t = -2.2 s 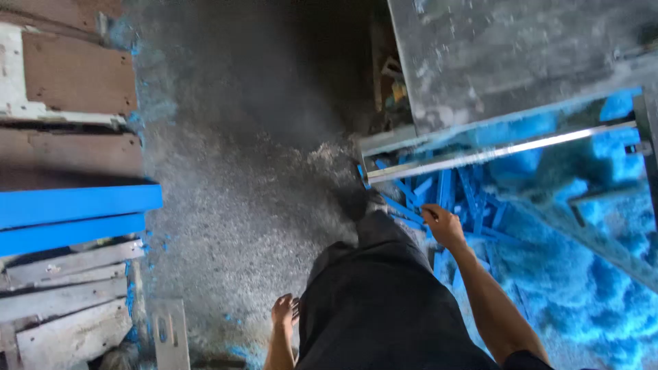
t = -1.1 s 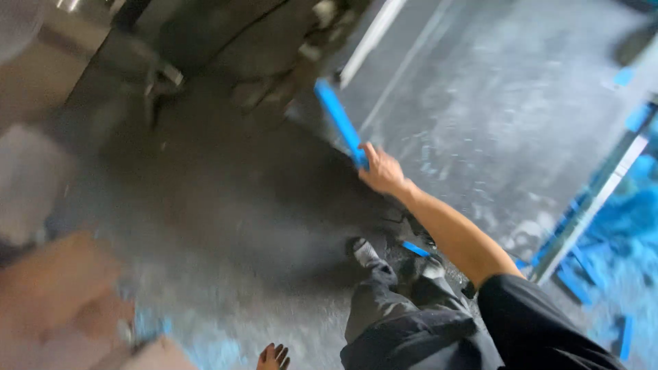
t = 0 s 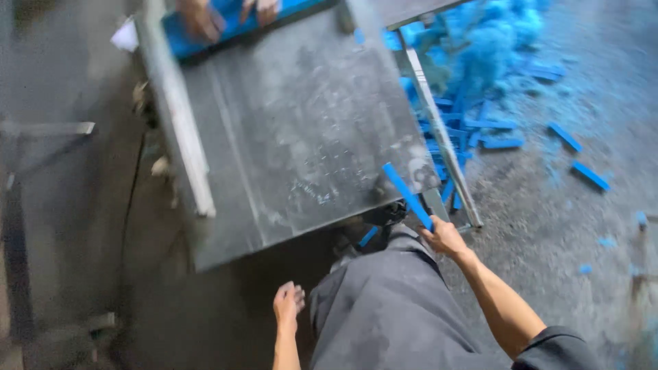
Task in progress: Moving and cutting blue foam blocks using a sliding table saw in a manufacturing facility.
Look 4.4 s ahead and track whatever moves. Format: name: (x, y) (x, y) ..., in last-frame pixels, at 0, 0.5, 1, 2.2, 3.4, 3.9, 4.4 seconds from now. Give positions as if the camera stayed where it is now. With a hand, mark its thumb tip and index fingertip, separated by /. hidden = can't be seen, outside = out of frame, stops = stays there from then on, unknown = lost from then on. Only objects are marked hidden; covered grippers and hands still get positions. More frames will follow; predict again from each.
narrow blue foam strip: (408, 197) (410, 211) (411, 211) (417, 200) (439, 140) (454, 94) (467, 52)
left hand: (292, 284)/(294, 281) (274, 267)/(282, 272) (291, 294)/(294, 295) (314, 243)/(316, 244) (317, 170)/(317, 157) (321, 219)/(311, 210) (292, 164)/(266, 140)
right hand: (421, 227)/(429, 226) (419, 243)/(426, 237) (422, 244)/(428, 238) (431, 233)/(436, 229) (466, 176)/(465, 164) unknown

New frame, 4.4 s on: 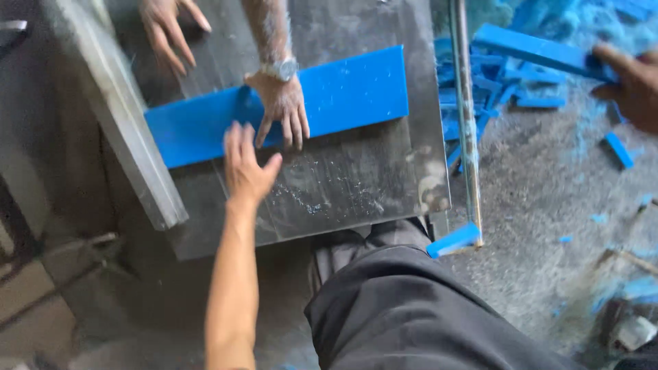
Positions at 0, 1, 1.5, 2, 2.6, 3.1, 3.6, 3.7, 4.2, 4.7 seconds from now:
narrow blue foam strip: (545, 53) (510, 283) (541, 231) (573, 175) (340, 187) hidden hidden hidden hidden hidden
short blue foam board: (278, 106) (458, 186) outside outside hidden hidden hidden hidden hidden hidden
left hand: (281, 160)/(251, 127) (427, 229)/(415, 180) outside (513, 73)/(504, 64) (384, 330)/(380, 327) (512, 317)/(510, 310) outside/(527, 363) outside outside outside
right hand: (600, 116)/(610, 91) (478, 301)/(476, 299) unknown

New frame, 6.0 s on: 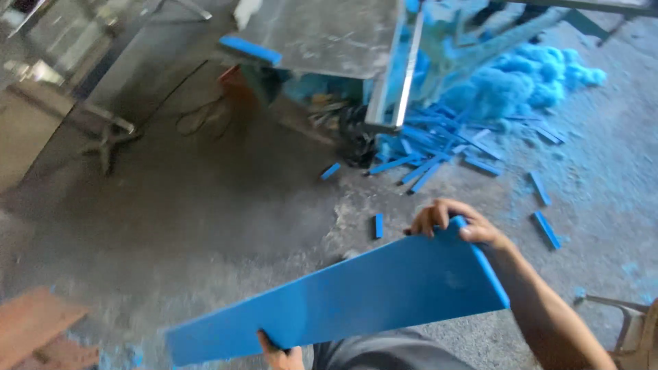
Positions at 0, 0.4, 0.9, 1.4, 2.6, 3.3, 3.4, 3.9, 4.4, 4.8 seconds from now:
long blue foam plank: (350, 295) (369, 186) (496, 80) (511, 50) hidden hidden hidden hidden hidden hidden
left hand: (292, 333)/(266, 328) (388, 158)/(371, 159) (544, 52)/(531, 54) (524, 18)/(515, 24) (521, 211)/(517, 213) (478, 240)/(474, 243) (475, 239)/(470, 241) (513, 225)/(504, 232) (519, 239)/(514, 239) (438, 243)/(434, 240)
right hand: (467, 235)/(447, 229) (626, 216)/(625, 220) unknown

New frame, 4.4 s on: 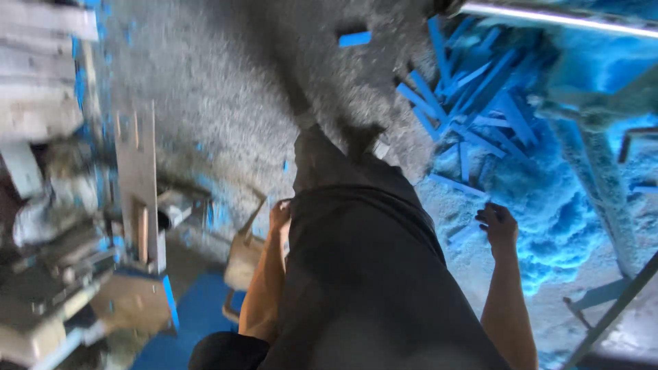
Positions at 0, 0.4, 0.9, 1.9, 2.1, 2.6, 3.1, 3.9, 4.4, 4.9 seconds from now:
left hand: (288, 200)/(290, 196) (275, 112)/(281, 110) (275, 15)/(282, 18) outside outside outside outside outside outside outside
right hand: (487, 208)/(486, 204) (444, 189)/(444, 189) (424, 126)/(426, 126) (513, 83)/(508, 86) (603, 11)/(591, 19) unknown

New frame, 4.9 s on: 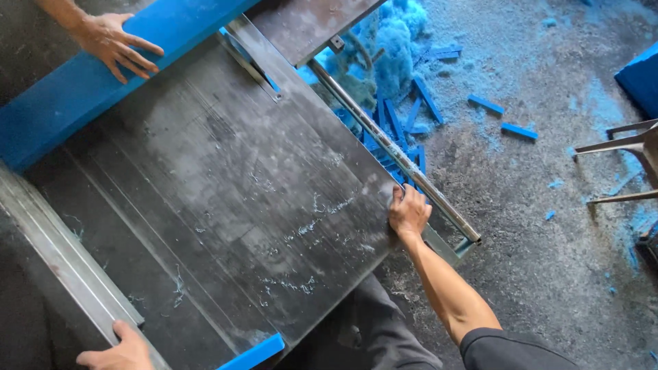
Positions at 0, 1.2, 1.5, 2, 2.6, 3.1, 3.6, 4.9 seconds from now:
left hand: (120, 330)/(90, 363) (130, 318)/(119, 347) (130, 316)/(119, 343) (129, 315)/(115, 345) (130, 316)/(119, 343) (129, 316)/(117, 344) (128, 316)/(117, 343) (133, 313)/(121, 342)
right hand: (396, 187)/(404, 187) (401, 171)/(413, 176) (401, 170)/(414, 174) (399, 169)/(412, 173) stops

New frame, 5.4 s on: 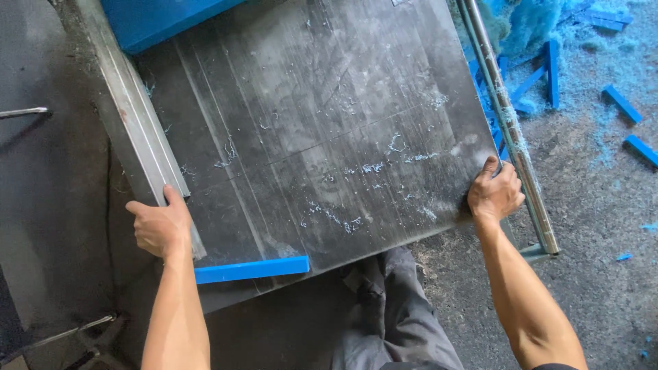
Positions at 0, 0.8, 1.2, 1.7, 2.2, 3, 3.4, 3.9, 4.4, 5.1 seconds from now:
long blue foam plank: (173, 18) (173, 18) (173, 18) (173, 18) (173, 18) (307, 170) (423, 229) outside outside outside
left hand: (168, 189)/(148, 209) (173, 186)/(148, 207) (171, 184)/(146, 206) (180, 188)/(153, 210) (256, 141)/(209, 78) (288, 224)/(292, 160) (438, 267)/(409, 220) (635, 260)/(610, 241) outside outside
right hand: (492, 156)/(502, 165) (494, 161)/(500, 165) (493, 164)/(499, 165) (496, 167)/(502, 169) (503, 180)/(522, 178) (493, 209)/(505, 205) (482, 335)/(483, 307) (652, 365)/outside outside outside

